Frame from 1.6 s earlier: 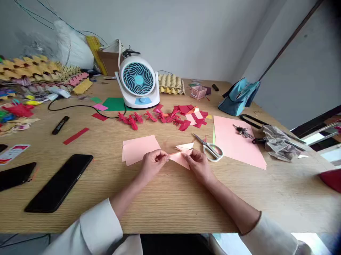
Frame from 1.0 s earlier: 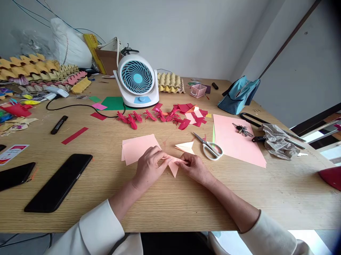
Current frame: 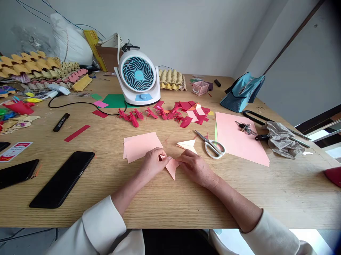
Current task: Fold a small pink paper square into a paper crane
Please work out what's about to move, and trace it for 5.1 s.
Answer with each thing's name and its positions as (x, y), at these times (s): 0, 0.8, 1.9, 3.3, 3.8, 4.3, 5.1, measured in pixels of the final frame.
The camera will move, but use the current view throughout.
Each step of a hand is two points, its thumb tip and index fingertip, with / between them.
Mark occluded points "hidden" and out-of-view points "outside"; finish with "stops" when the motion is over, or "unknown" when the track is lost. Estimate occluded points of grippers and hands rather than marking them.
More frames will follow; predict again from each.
small pink origami paper: (172, 166) (174, 163) (182, 165) (185, 163) (181, 165) (165, 162) (178, 164)
left hand: (169, 157)/(165, 161) (169, 163)/(174, 164) (178, 175)/(182, 162) (179, 181)/(184, 165) (179, 183)/(179, 166) (187, 195)/(177, 171) (185, 191)/(179, 165)
right hand: (181, 163)/(176, 164) (184, 165)/(182, 168) (190, 155)/(188, 159) unknown

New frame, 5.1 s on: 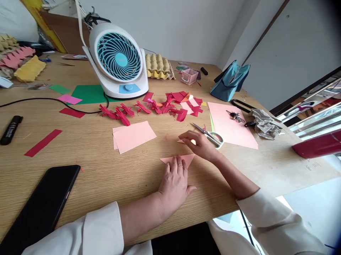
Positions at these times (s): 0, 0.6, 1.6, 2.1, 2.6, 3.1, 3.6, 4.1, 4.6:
left hand: (194, 186)/(184, 161) (186, 173)/(185, 159) (192, 188)/(187, 159) (194, 191)/(189, 160) (180, 170)/(180, 162) (174, 168)/(180, 160) stops
right hand: (182, 140)/(177, 139) (193, 148)/(192, 151) (198, 145)/(197, 149) (191, 154)/(196, 154) (192, 154)/(193, 154) (192, 153)/(193, 153) (190, 151)/(191, 152) (188, 156)/(185, 158) (189, 159)/(182, 160)

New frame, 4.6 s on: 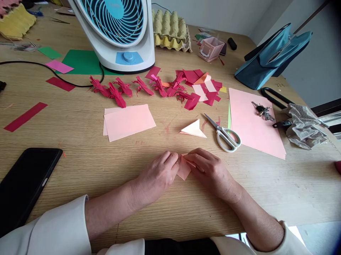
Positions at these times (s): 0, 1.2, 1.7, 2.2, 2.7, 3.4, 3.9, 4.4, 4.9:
right hand: (191, 162)/(182, 161) (193, 170)/(184, 168) (195, 171)/(185, 169) (194, 171)/(185, 169) (194, 170)/(187, 170) (197, 170)/(186, 170) (197, 167)/(186, 169) (196, 165)/(184, 165) (205, 169)/(189, 173)

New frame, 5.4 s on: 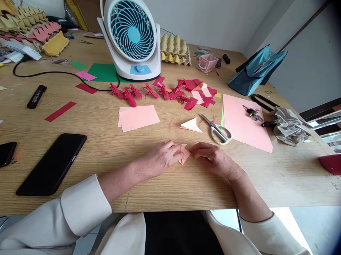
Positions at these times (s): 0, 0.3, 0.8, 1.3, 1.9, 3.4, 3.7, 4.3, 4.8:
left hand: (172, 157)/(182, 155) (173, 159)/(183, 158) (173, 166)/(186, 161) (171, 165)/(185, 166) (179, 150)/(175, 142) (179, 145)/(177, 148) (179, 146)/(177, 148) (178, 150)/(180, 149) (178, 151)/(182, 149)
right hand: (201, 155)/(194, 163) (197, 154)/(186, 154) (194, 155)/(185, 156) (193, 155)/(184, 155) (190, 155)/(184, 157) (189, 155)/(182, 153) (189, 155)/(183, 154) (190, 155)/(183, 154) (190, 155)/(182, 152)

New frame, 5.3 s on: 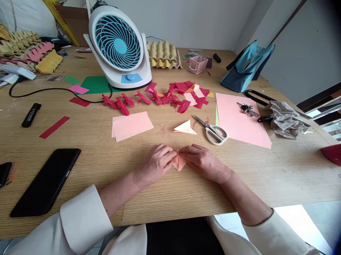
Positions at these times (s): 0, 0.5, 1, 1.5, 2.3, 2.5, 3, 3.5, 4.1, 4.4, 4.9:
left hand: (174, 159)/(178, 156) (173, 158)/(176, 157) (170, 160)/(178, 158) (171, 162)/(180, 161) (167, 166)/(180, 160) (168, 167)/(182, 163) (168, 167)/(183, 166) (168, 167)/(182, 166) (170, 158)/(177, 156) (171, 158)/(176, 155) (172, 160)/(176, 156)
right hand: (186, 159)/(176, 157) (185, 159)/(178, 158) (186, 159)/(178, 158) (185, 159)/(176, 157) (186, 159)/(180, 160) (186, 160)/(180, 160) (185, 163)/(183, 164) (185, 170)/(179, 170) (186, 171)/(180, 173) stops

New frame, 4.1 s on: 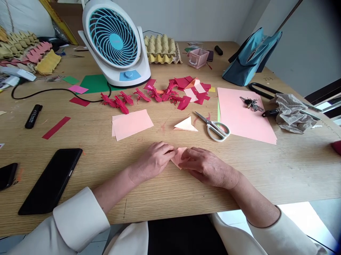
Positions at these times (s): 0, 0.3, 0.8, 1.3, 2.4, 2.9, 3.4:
small pink origami paper: (178, 157) (178, 157) (178, 158) (178, 160) (179, 158) (183, 151) (170, 149)
left hand: (171, 156)/(178, 154) (172, 156)/(177, 153) (173, 158)/(177, 154) (173, 158)/(177, 154) (172, 155)/(172, 154) (183, 146)/(181, 146) (172, 138)/(167, 144)
right hand: (187, 169)/(181, 171) (187, 169)/(181, 172) (186, 169)/(181, 171) (180, 156)/(180, 157) (182, 156)/(178, 150) (184, 148)/(189, 151) (166, 146)/(175, 148)

